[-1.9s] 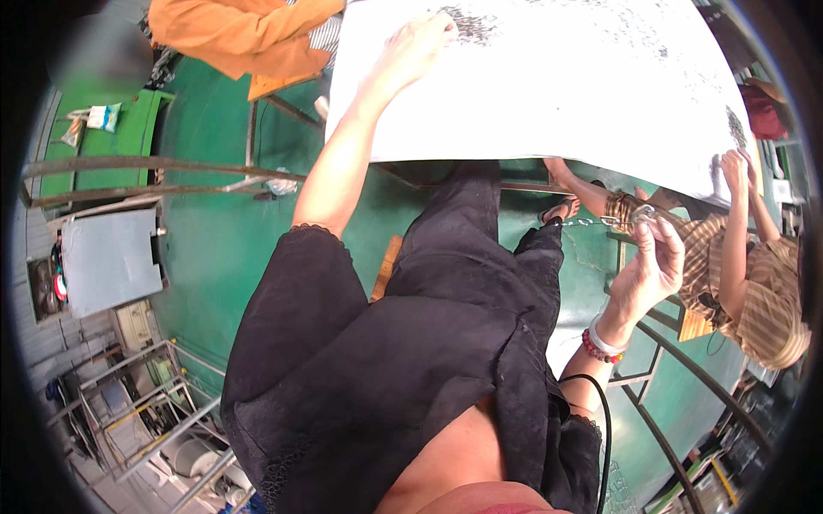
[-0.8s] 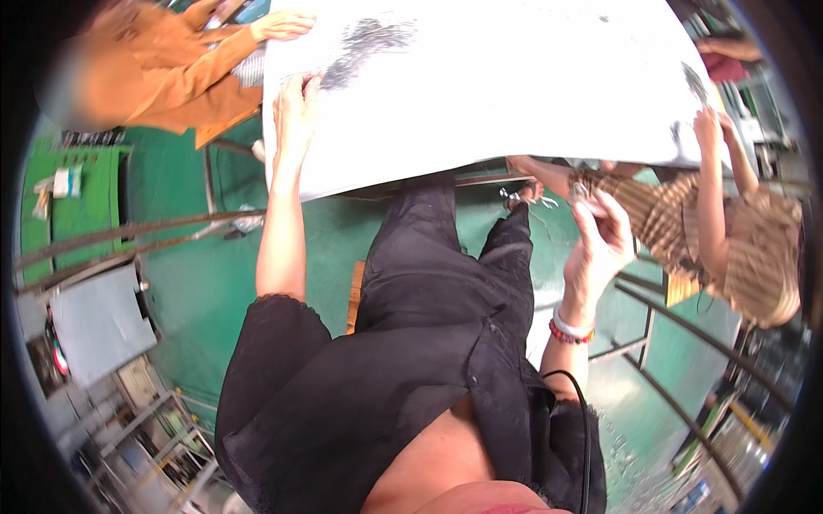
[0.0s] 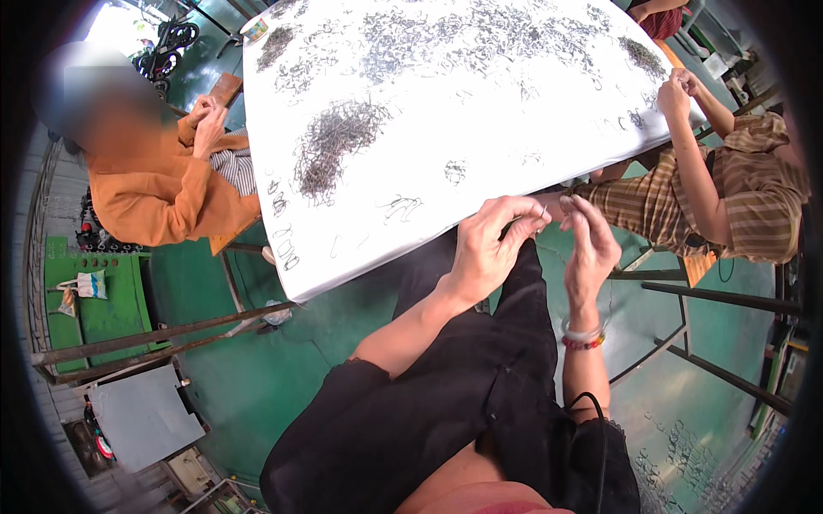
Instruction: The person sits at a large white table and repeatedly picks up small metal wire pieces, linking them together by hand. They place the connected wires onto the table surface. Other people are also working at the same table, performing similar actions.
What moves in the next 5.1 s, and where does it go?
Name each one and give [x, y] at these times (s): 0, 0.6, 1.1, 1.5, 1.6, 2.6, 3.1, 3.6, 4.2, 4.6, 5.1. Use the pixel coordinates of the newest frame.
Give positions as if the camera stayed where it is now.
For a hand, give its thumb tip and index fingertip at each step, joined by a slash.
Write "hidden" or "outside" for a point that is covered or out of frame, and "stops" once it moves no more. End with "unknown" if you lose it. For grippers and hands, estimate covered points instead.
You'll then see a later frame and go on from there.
chain of linked metal hooks: [543, 218] [529, 225] [534, 217] [501, 243] [506, 245] [489, 273] [503, 257] [510, 253] [539, 245] [525, 231] [526, 241]
flat silver metal clip: hidden [518, 121] [540, 210] [538, 218] [540, 224] [527, 248] [533, 240] [530, 239] hidden hidden hidden
left hand: [533, 219]/[534, 211] [512, 223]/[516, 219] [525, 227]/[529, 217] [412, 141]/[413, 132] [393, 135]/[394, 126] [325, 210]/[326, 204] [343, 180]/[339, 181] [324, 165]/[325, 167] [532, 250]/[531, 241] [521, 236]/[520, 230] [517, 246]/[517, 241]
right hand: [568, 212]/[570, 197] [529, 126]/[528, 122] [549, 210]/[545, 172] [547, 219]/[553, 215] [548, 225]/[553, 221] [541, 249]/[539, 239] [546, 244]/[545, 233] [542, 243]/[539, 233] [544, 248]/[545, 238] [550, 162]/[550, 152] [540, 106]/[539, 95]

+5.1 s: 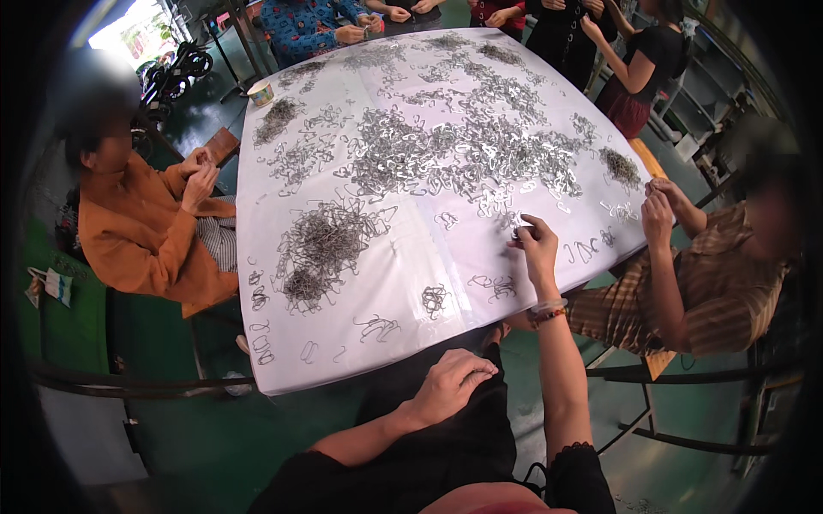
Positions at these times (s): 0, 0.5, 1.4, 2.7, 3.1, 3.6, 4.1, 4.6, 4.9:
chain of linked metal hooks: [495, 373] [489, 385] [499, 387] [465, 370] [478, 365] [471, 385] [498, 370] stops
flat silver metal clip: [517, 233] [506, 221] [537, 251] [505, 342] [508, 345] [498, 356] hidden hidden hidden
flat silver metal clip: hidden hidden hidden hidden hidden hidden hidden [504, 237] [533, 237]
left hand: [487, 376]/[487, 372] [483, 389]/[484, 385] [486, 384]/[491, 383] [332, 296]/[336, 289] [322, 266]/[320, 263] [462, 369]/[469, 362] [489, 368]/[489, 360] [486, 373]/[486, 369] [481, 372]/[482, 370]
right hand: [520, 233]/[521, 221] [510, 224]/[511, 211] [538, 259]/[537, 246] [509, 352]/[523, 336] [512, 357]/[527, 340] [501, 369]/[517, 351] [496, 375]/[514, 359] [508, 246]/[514, 232] [543, 236]/[540, 231]

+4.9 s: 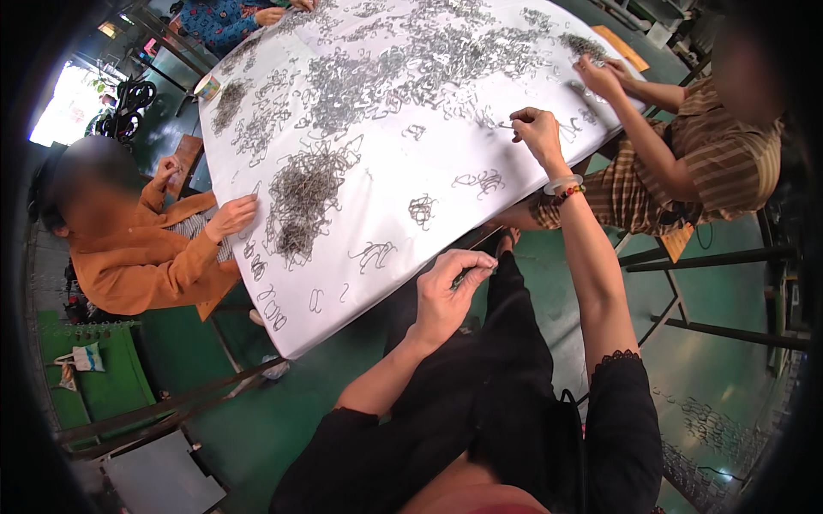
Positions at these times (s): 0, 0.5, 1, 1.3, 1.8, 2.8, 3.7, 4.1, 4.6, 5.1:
chain of linked metal hooks: [494, 266] [502, 282] [509, 284] [504, 285] [503, 284] [512, 284] [470, 273] [482, 273] [492, 277] [507, 254]
flat silver metal clip: [507, 126] [527, 130] [525, 128] [521, 118] [522, 127] [502, 163] [505, 242] [503, 245] [518, 233] [524, 225]
thin wire hook: hidden hidden hidden hidden hidden hidden hidden hidden [283, 191] [493, 230]
left hand: [482, 268]/[483, 266] [493, 283]/[493, 280] [499, 286]/[497, 282] [496, 284]/[494, 281] [495, 285]/[494, 281] [503, 287]/[504, 282] [374, 223]/[366, 216] [310, 213]/[308, 209] [286, 196]/[283, 197] [490, 232]/[490, 219]
right hand: [516, 123]/[512, 119] [532, 129]/[528, 126] [528, 125]/[525, 119] [522, 113]/[520, 110] [532, 120]/[531, 107] [505, 159]/[501, 154] [512, 255]/[519, 255] [513, 260]/[520, 256] [525, 249]/[539, 222] [530, 239]/[546, 216]

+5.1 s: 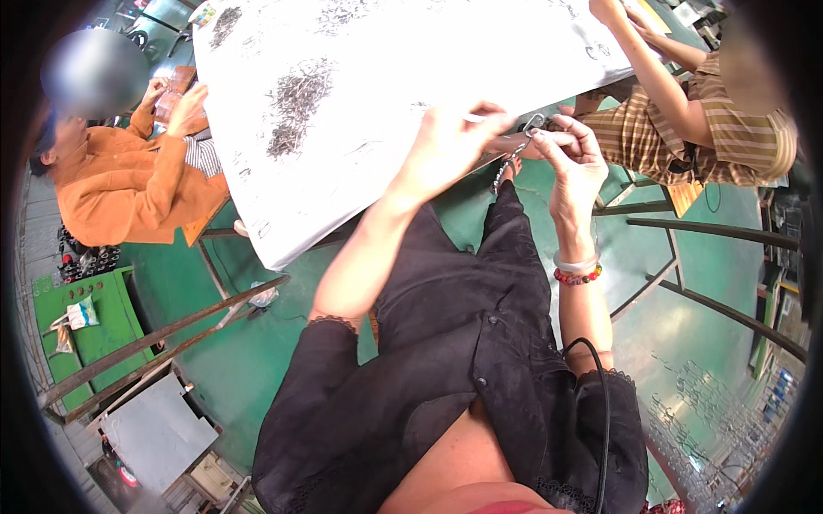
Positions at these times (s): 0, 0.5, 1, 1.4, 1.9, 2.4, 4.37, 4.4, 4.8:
chain of linked metal hooks: [514, 152] [531, 127] [535, 143] [535, 121] [483, 150] [499, 150] hidden hidden hidden
thin wire hook: [502, 118] [532, 110] hidden hidden hidden hidden hidden hidden hidden
flat silver metal clip: hidden hidden [541, 62] [546, 108] [536, 112] [535, 108] hidden hidden hidden
left hand: [499, 118]/[498, 109] [532, 107]/[525, 107] [526, 145]/[527, 138] [532, 129]/[530, 121] [370, 105]/[371, 95] [299, 103]/[298, 96] [652, 160]/[653, 160] [652, 160]/[653, 160] [646, 154]/[650, 151]
right hand: [541, 137]/[558, 118] [557, 131]/[564, 112] [546, 63]/[543, 59] [558, 106]/[553, 77] [553, 110]/[547, 95] [553, 106]/[550, 89] unknown

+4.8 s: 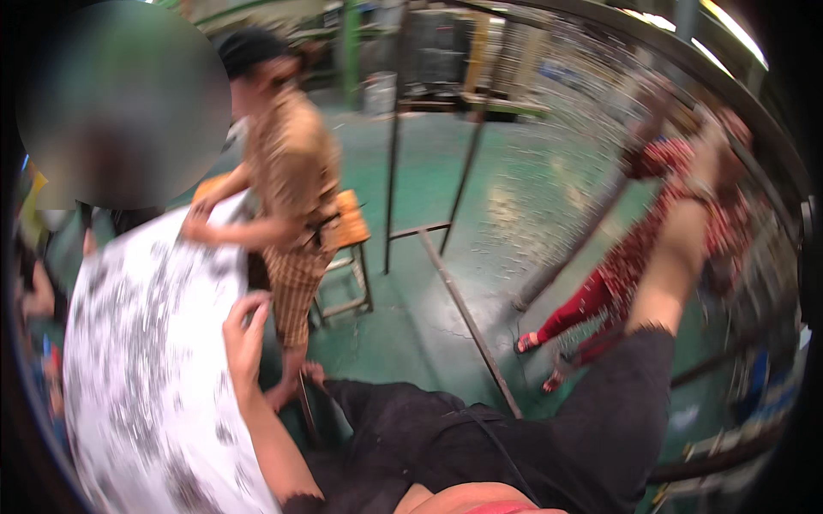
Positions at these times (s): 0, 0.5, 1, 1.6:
left hand: [267, 307]/[268, 300] [260, 339]/[259, 332] [207, 474]/[205, 474] [199, 425]/[196, 421]
right hand: [707, 122]/[709, 120] [492, 186]/[492, 177] [245, 267]/[236, 259] [213, 334]/[214, 331]

